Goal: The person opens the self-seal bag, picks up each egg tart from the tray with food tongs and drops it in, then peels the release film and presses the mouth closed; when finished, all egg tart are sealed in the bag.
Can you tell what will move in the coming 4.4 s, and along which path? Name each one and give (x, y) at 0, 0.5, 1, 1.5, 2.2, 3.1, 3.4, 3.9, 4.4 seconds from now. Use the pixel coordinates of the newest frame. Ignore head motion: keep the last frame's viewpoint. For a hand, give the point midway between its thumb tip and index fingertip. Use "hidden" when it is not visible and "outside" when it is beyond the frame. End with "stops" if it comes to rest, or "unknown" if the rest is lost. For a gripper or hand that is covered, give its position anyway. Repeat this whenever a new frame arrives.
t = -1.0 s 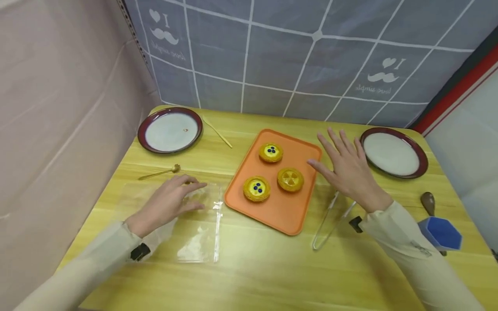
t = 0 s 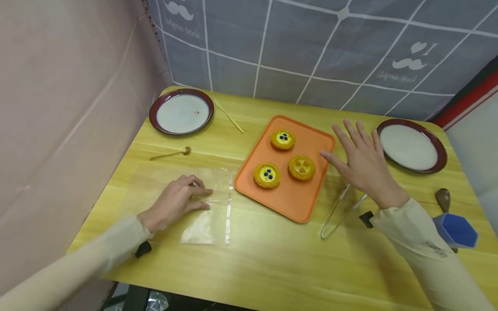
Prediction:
clear plastic self-seal bag: (177, 206) (178, 195) (179, 196) (181, 191) (180, 194) (178, 193) (176, 192) stops
white food tongs: (340, 209) (340, 209) (340, 209) (340, 209) (340, 209) (368, 211) (357, 202) (301, 193) (300, 192)
left hand: (209, 201) (206, 193) (208, 195) (206, 188) stops

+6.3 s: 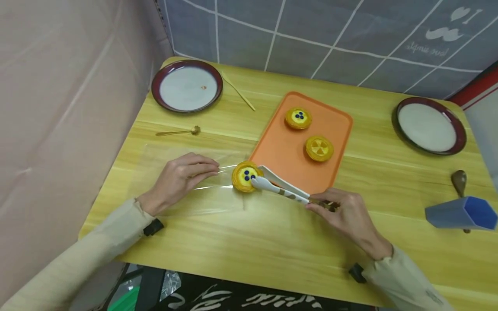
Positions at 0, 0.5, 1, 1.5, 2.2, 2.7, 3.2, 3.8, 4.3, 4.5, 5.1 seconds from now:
white food tongs: (296, 193) (293, 186) (291, 190) (283, 190) (282, 189) (280, 189) (281, 189) (268, 187) (232, 185) (224, 184) (233, 187)
egg tart with blueberries: (247, 176) (245, 172) (243, 176) (234, 178) (235, 179) (232, 177) (233, 177) (223, 181) (188, 178) (174, 176) hidden
left hand: (214, 174) (212, 174) (215, 174) (219, 182) (220, 179) (218, 178) (217, 175) (223, 183) (222, 184) (221, 187) (216, 184)
right hand: (308, 206) (306, 199) (305, 204) (295, 202) (294, 202) (292, 201) (292, 200) (279, 198) (243, 190) (236, 189) (246, 193)

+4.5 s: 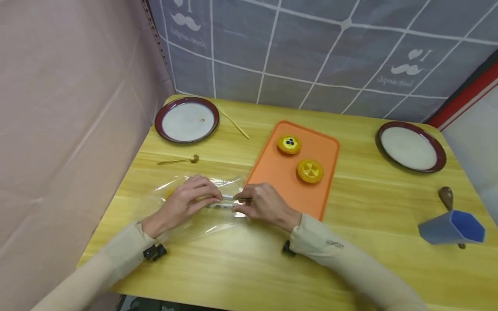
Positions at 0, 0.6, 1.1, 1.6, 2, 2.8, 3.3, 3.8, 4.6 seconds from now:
white food tongs: (222, 202) (230, 205) (291, 199) (359, 196) (352, 190) (355, 195) (352, 196) (353, 201) (340, 201)
egg tart with blueberries: (174, 194) hidden hidden (190, 209) stops
egg tart with yellow fruit pieces: (310, 171) (310, 171) (310, 171) (310, 171) (310, 171) (308, 176) (303, 176) (304, 176) (287, 179)
left hand: (218, 203) (213, 201) (210, 193) stops
right hand: (233, 206) (243, 210) (306, 210) (369, 211) (363, 206) (362, 206) (362, 207) (358, 210) (345, 209)

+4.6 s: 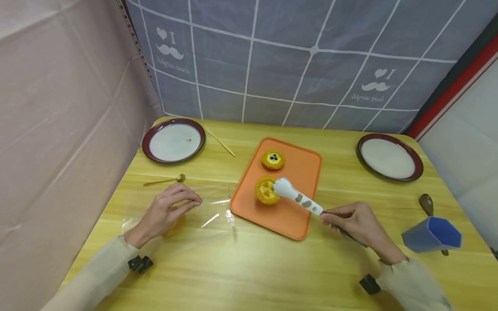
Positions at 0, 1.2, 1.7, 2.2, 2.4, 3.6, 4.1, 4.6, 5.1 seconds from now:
white food tongs: (319, 211) (283, 218) (263, 215) (250, 220) (247, 220) (320, 182) (308, 178) (309, 178) (314, 179)
egg tart with yellow fruit pieces: (268, 191) (233, 208) (213, 209) (200, 216) (197, 216) (193, 214) stops
right hand: (324, 218) (287, 224) (266, 222) (252, 226) (248, 226) (323, 189) (311, 184) (312, 185) (316, 185)

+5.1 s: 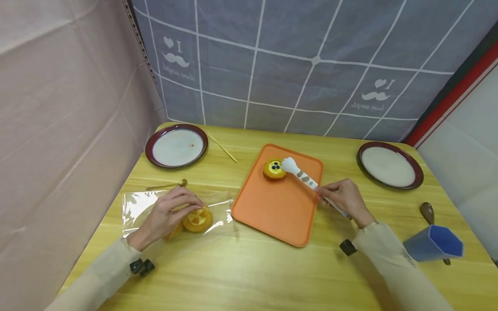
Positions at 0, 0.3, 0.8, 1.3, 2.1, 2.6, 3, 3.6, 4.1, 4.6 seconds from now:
clear plastic self-seal bag: (178, 219) (178, 220) (178, 219) (178, 221) (175, 222) (175, 222) (175, 222) (174, 224) (173, 224) (170, 229)
white food tongs: (315, 186) (319, 188) (294, 212) (279, 218) (278, 219) (281, 222) (275, 215) (275, 214) (272, 221) (262, 226)
egg tart with blueberries: (275, 169) (278, 169) (244, 197) (229, 208) (228, 209) (229, 215) (226, 209) (226, 205) (223, 214) (215, 216)
right hand: (317, 192) (322, 194) (298, 219) (284, 225) (282, 226) (285, 229) (279, 223) (279, 222) (276, 229) (266, 235)

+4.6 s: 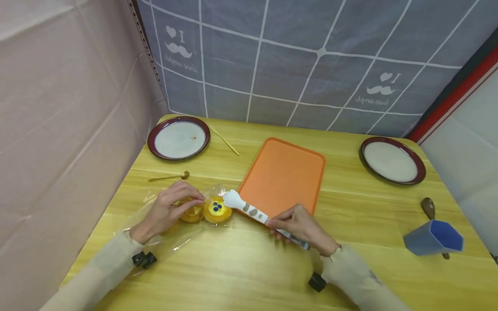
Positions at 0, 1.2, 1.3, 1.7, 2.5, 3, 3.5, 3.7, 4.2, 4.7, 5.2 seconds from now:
white food tongs: (265, 219) (372, 227) (374, 235) (377, 246) (371, 238) stops
left hand: (199, 204) (196, 205) (196, 205) (196, 205) (196, 205) (195, 204) (194, 204) (194, 204) (195, 204) (203, 188) (211, 169)
right hand: (268, 228) (375, 236) (379, 242) (380, 257) (273, 240) (218, 232) stops

